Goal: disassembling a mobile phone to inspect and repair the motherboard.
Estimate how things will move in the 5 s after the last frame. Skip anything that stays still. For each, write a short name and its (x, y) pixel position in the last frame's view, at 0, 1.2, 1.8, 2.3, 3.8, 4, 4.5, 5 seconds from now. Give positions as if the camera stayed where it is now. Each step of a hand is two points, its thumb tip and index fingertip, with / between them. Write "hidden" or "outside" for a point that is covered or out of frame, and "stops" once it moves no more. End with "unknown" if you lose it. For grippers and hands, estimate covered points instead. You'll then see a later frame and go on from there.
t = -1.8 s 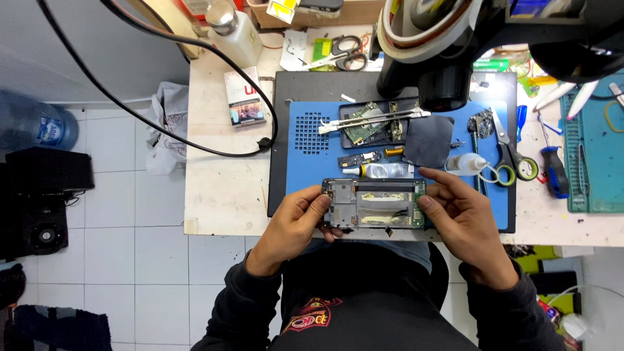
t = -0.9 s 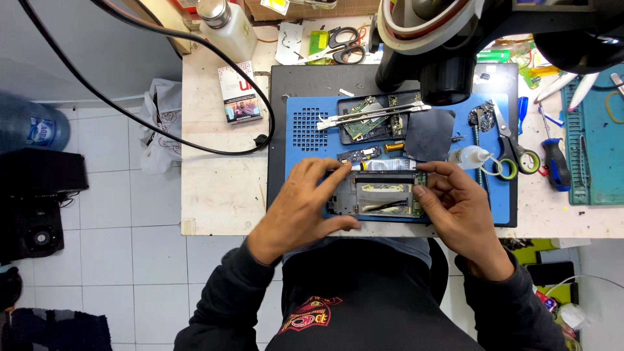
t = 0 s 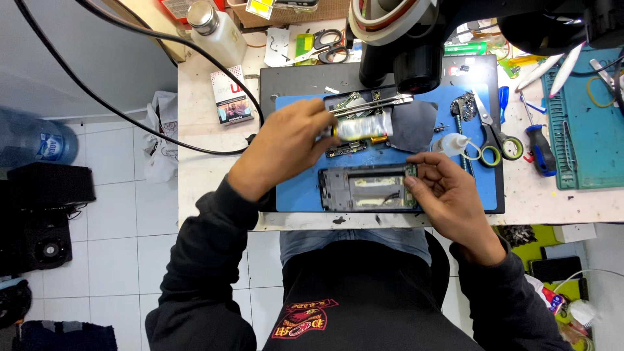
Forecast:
grey phone chassis: (369, 189) (355, 174) (356, 178) (356, 180) (358, 181) (357, 180) (357, 183) (361, 174)
silver and yellow glue tube: (363, 127) (372, 106) stops
left hand: (334, 140)/(330, 128) (345, 134)/(338, 128) (332, 198)/(331, 152) (339, 203)/(333, 159) (340, 203)/(328, 149) (341, 203)/(331, 150) (360, 127)/(357, 119) (353, 172)/(348, 153)
right hand: (413, 178)/(411, 157) (401, 163)/(398, 144) (393, 172)/(396, 151) (382, 185)/(382, 165) (373, 205)/(380, 163) (374, 204)/(381, 162) (373, 206)/(378, 165) (371, 200)/(377, 160)

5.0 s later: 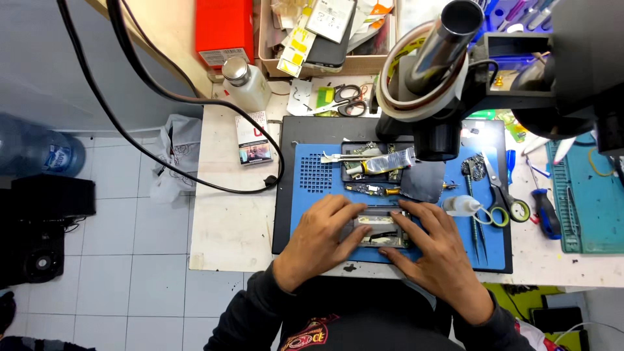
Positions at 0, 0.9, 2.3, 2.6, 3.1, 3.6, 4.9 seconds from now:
grey phone chassis: (375, 227) (374, 231) (366, 223) (367, 223) (366, 221) (366, 224) (362, 244)
green phone motherboard: (366, 153) (366, 153) hidden hidden (369, 152) (354, 145) (345, 211)
long metal pry tool: (359, 156) (359, 156) hidden hidden (363, 173) (367, 166) (367, 166)
slim metal spudger: (357, 160) (357, 160) hidden hidden (364, 177) stops
left hand: (370, 227)/(365, 207) (364, 231)/(365, 213) (373, 150)/(359, 152) (379, 157)/(362, 149) (378, 152)/(371, 148) (367, 141)/(364, 143) (330, 209)/(326, 202)
right hand: (383, 251)/(391, 213) (384, 251)/(394, 217) (379, 248)/(393, 216) (379, 248)/(393, 216) (379, 247)/(394, 214) (378, 247)/(393, 214) (355, 248)/(367, 205)

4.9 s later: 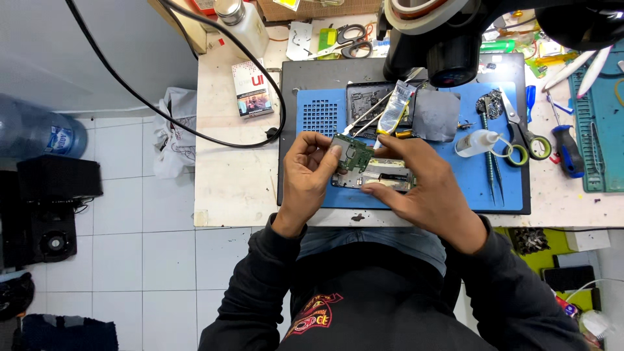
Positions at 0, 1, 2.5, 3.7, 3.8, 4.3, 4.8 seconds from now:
green phone motherboard: (352, 153) (362, 151) (352, 144) (353, 148) (357, 148) (358, 141) (363, 121)
left hand: (336, 149)/(332, 143) (355, 178)/(348, 146) (357, 173)/(343, 148) (329, 161)/(348, 161) (334, 161)/(350, 164) (355, 146)/(358, 132) (368, 136)/(369, 104)
right hand: (364, 185)/(377, 136) (384, 151)/(383, 157) (376, 151)/(372, 114) (376, 152)/(370, 121) (380, 150)/(376, 127) (382, 148)/(383, 143) (359, 152)/(366, 108)

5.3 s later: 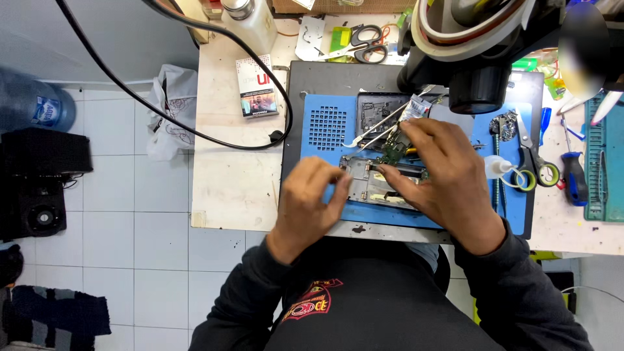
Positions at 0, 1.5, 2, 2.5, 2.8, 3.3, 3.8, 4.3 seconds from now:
green phone motherboard: (395, 146) (349, 179) (351, 181) (355, 182) (352, 181) (373, 185) (401, 169) (396, 168)
left hand: (349, 177)/(342, 182) (348, 214)/(346, 202) (354, 213)/(346, 199) stops
right hand: (383, 166)/(403, 124) (350, 197)/(351, 162) (359, 203)/(355, 159) (363, 204)/(361, 159) (364, 201)/(360, 157) (387, 199)/(373, 160) (422, 176)/(399, 143) (413, 178)/(394, 141)

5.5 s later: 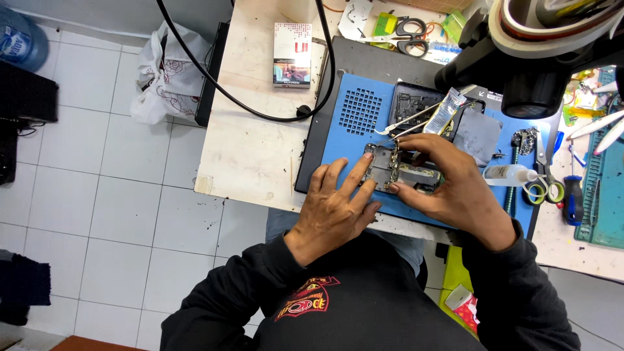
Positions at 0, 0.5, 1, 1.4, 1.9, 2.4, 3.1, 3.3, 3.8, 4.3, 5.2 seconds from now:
green phone motherboard: (393, 167) (389, 168) (385, 173) (382, 168) (423, 156) (394, 170) (386, 171) (381, 170) stops
left hand: (379, 203)/(370, 184) (377, 202)/(370, 184) (375, 203)/(370, 184) (377, 203)/(370, 185) (380, 201)/(372, 183) (380, 201)/(372, 182) (379, 202)/(373, 182) (378, 200)/(369, 186) (371, 203)/(367, 189) (361, 199)/(359, 183) (359, 186)/(368, 172)
right hand: (393, 185)/(400, 145) (387, 182)/(390, 155) (387, 191)/(381, 166) (382, 186)/(376, 163) (422, 176)/(420, 136) (390, 191)/(394, 161) (383, 191)/(388, 165) (377, 191)/(382, 162) (374, 189)/(379, 162) (372, 186)/(377, 161) (389, 177)/(383, 158)

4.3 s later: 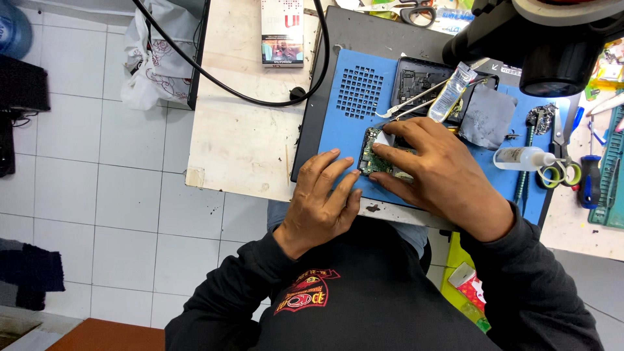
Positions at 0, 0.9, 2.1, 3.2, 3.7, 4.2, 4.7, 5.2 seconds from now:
grey phone chassis: (398, 167) (400, 162) (417, 160) (410, 159) (411, 163) (407, 159) stops
green patterned tweezers: (524, 172) (524, 172) (524, 172) (539, 180) (467, 136) (469, 143) (458, 150) (446, 137)
left hand: (360, 189)/(357, 172) (357, 174)/(367, 160) (389, 177)/(389, 161) (386, 167)/(384, 153) (389, 181)/(383, 140) (371, 182)/(380, 124) (366, 173)/(373, 121) (375, 167)/(371, 116)
right hand: (372, 174)/(377, 148) (389, 165)/(383, 144) (456, 199)/(461, 184) (541, 214)/(553, 187) (444, 152)/(453, 138) (426, 142)/(443, 129) (425, 149)/(435, 139) (419, 133)/(427, 125)

